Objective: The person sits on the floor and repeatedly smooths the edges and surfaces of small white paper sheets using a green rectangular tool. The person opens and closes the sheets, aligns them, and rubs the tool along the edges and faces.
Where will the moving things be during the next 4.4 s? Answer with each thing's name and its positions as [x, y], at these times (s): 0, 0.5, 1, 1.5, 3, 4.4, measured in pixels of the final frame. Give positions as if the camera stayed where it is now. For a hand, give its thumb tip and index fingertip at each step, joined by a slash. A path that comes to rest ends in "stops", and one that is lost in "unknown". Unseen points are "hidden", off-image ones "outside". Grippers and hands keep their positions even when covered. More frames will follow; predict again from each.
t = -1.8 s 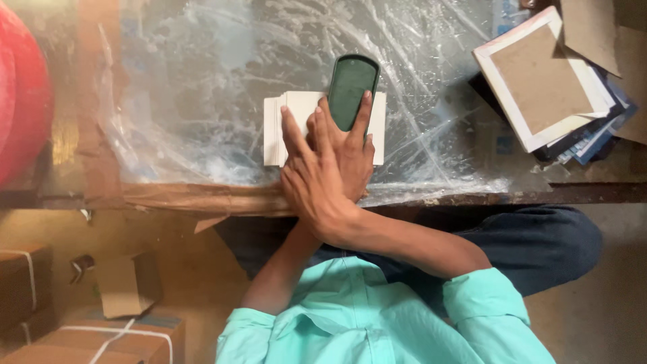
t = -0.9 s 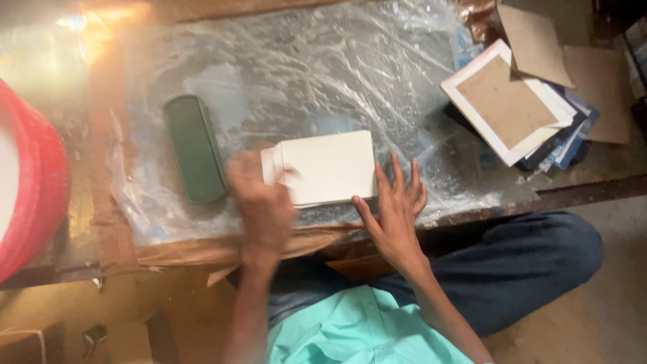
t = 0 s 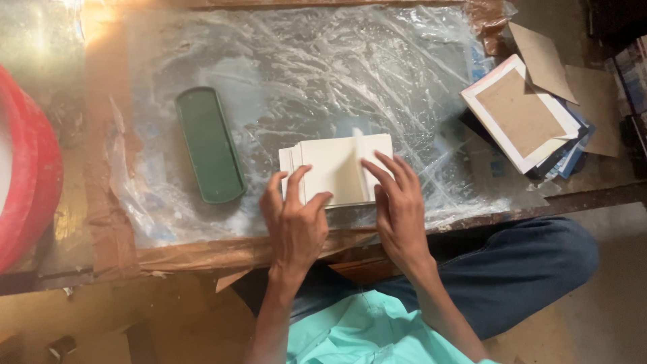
green rectangular brush tool: [210, 145] [210, 145] [210, 145] [210, 145] [210, 145] [217, 79]
left hand: [313, 204]/[325, 194] [232, 233]/[241, 211] [237, 233]/[246, 213] [254, 213]/[245, 218] [268, 164]/[201, 138] [242, 104]/[229, 69]
right hand: [375, 188]/[364, 165] [328, 192]/[348, 176] [349, 186]/[342, 170] [356, 216]/[358, 214] [389, 191]/[403, 155] [379, 178]/[379, 160]

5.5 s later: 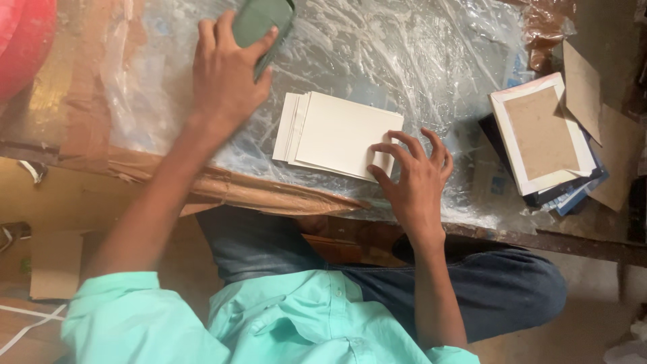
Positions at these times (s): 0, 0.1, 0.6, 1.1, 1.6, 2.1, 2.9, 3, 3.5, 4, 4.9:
green rectangular brush tool: [257, 30] [252, 16] [239, 40] [222, 31] [234, 47] [261, 59] [390, 129] [418, 127] [225, 45] [232, 74] [232, 74]
booklet of folded white sheets: [343, 136] [343, 136] [343, 136] [343, 136] [343, 136] [343, 136] [343, 136] [343, 136] [343, 136] [343, 136] [361, 136]
left hand: [268, 67]/[272, 27] [267, 63]/[271, 23] [244, 75]/[245, 33] [240, 73]/[234, 32] [248, 87]/[243, 46] [275, 96]/[267, 43] [395, 171]/[402, 130] [420, 167]/[430, 127] [254, 91]/[243, 47] [318, 156]/[329, 155] [232, 150]/[237, 139]
right hand: [371, 172]/[376, 152] [371, 171]/[377, 151] [371, 173]/[380, 147] [367, 175]/[400, 134] [369, 176]/[398, 138] [372, 174]/[400, 136] [302, 171]/[319, 129] [302, 190]/[315, 156] [379, 185]/[423, 161] [369, 184]/[413, 154] [346, 158]/[345, 138]

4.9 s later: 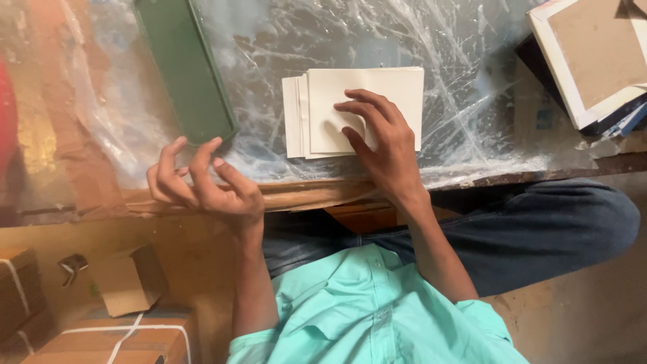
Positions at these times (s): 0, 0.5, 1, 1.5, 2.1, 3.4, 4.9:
green rectangular brush tool: [185, 63] [185, 63] [185, 63] [185, 63] [219, 34] [358, 44] [171, 74]
left hand: [214, 159]/[216, 143] [213, 158]/[216, 142] [212, 161]/[217, 141] [211, 162]/[213, 144] [264, 84]/[228, 19] [367, 106]/[367, 57] [192, 157]/[174, 133]
right hand: [348, 130]/[342, 107] [351, 160]/[367, 121] [342, 128]/[369, 118] [354, 135]/[357, 81] [398, 132]/[417, 92] [377, 162]/[433, 98] [407, 128]/[417, 111]

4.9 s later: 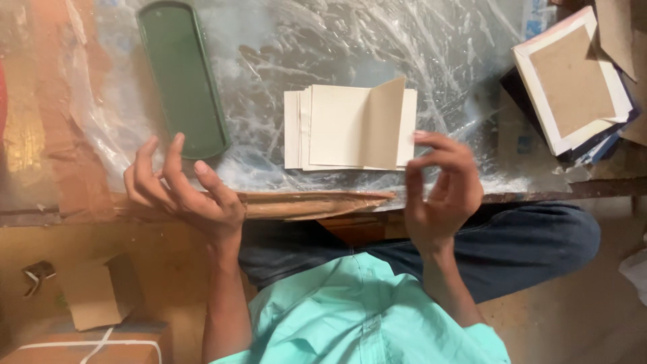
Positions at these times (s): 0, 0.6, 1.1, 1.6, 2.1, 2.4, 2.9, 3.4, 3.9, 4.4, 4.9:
green rectangular brush tool: [184, 81] [184, 81] [184, 81] [184, 81] [184, 81] [305, 54] [269, 88] [216, 98] [249, 20] [322, 95] [415, 94]
booklet of folded white sheets: [356, 126] [361, 123] [355, 117] [360, 130] [359, 131] [364, 129] [364, 129] [364, 129] [370, 132] [381, 125] [381, 125]
left hand: [199, 159]/[181, 133] [200, 154]/[181, 131] [193, 149]/[172, 128] [192, 153]/[172, 133] [225, 113]/[154, 76] [322, 120]/[320, 60] [310, 146]/[309, 93] [256, 139]/[237, 86] [258, 55]/outside [338, 134]/[358, 74] [424, 150]/[443, 101]
right hand: [411, 145]/[421, 130] [365, 138]/[351, 121] [374, 161]/[382, 146] [353, 135]/[366, 125] [383, 153]/[388, 123] [385, 152]/[405, 122] [386, 150]/[415, 123] [385, 151]/[422, 121] [386, 157]/[415, 131] [395, 158]/[426, 124] [321, 161]/[327, 134]

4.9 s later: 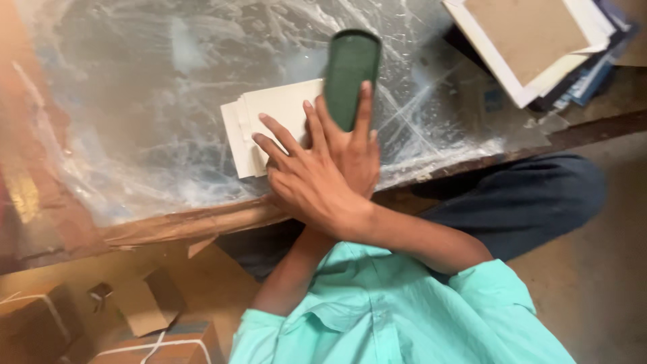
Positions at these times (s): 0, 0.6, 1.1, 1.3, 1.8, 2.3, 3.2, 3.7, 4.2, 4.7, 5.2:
green rectangular brush tool: [351, 83] [124, 108] [136, 127] stops
booklet of folded white sheets: [289, 123] [289, 123] [247, 125] [255, 132] [243, 126] [266, 135] [299, 134] [290, 130] [284, 128] [286, 141] [291, 142]
left hand: [374, 137]/[372, 86] [169, 135]/[133, 101] [144, 201]/[131, 179] [141, 198]/[130, 176] [158, 195]/[145, 178] [295, 179]/[265, 165] [310, 166]/[293, 146] [226, 191]/[237, 160] [207, 208]/[213, 180] [207, 210]/[212, 183] [204, 206]/[204, 182]
right hand: [268, 168]/[267, 142] [333, 162]/[368, 117] [311, 153]/[281, 124] [300, 163]/[282, 146] [323, 136]/[311, 120] [305, 163]/[291, 136] [365, 124]/[348, 109] [287, 130]/[284, 118] [302, 122]/[303, 105] [277, 147]/[300, 106] [278, 149]/[310, 122]

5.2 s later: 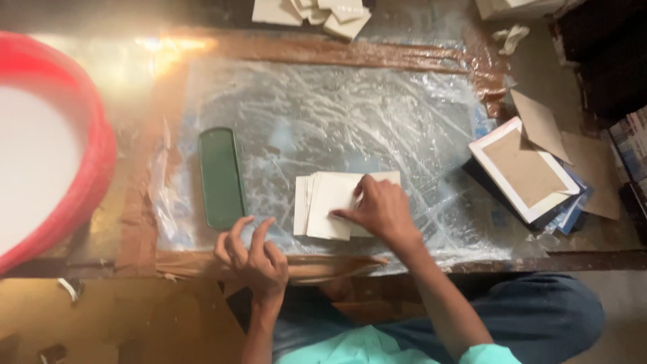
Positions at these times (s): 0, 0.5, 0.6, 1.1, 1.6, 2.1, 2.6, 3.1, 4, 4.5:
green rectangular brush tool: [222, 179] [222, 179] [222, 179] [222, 179] [271, 140] [314, 162] [451, 179] [265, 144] stops
booklet of folded white sheets: [347, 204] [338, 204] [340, 212] [352, 194] [355, 188] stops
left hand: [264, 244]/[271, 222] [260, 240]/[267, 221] [260, 239]/[268, 225] [263, 220]/[263, 205] [299, 167]/[288, 128] [330, 190]/[322, 156] [438, 197]/[447, 166] [281, 163]/[270, 135] [259, 227]/[271, 207] [260, 220]/[270, 203]
right hand: [334, 209]/[361, 193] [336, 216]/[357, 214] [342, 219]/[357, 218] [353, 203]/[352, 177] [377, 206]/[383, 178] [342, 237]/[363, 181] [317, 246]/[339, 205] [388, 213]/[411, 185] [373, 189]/[376, 169] [396, 180]/[396, 167]

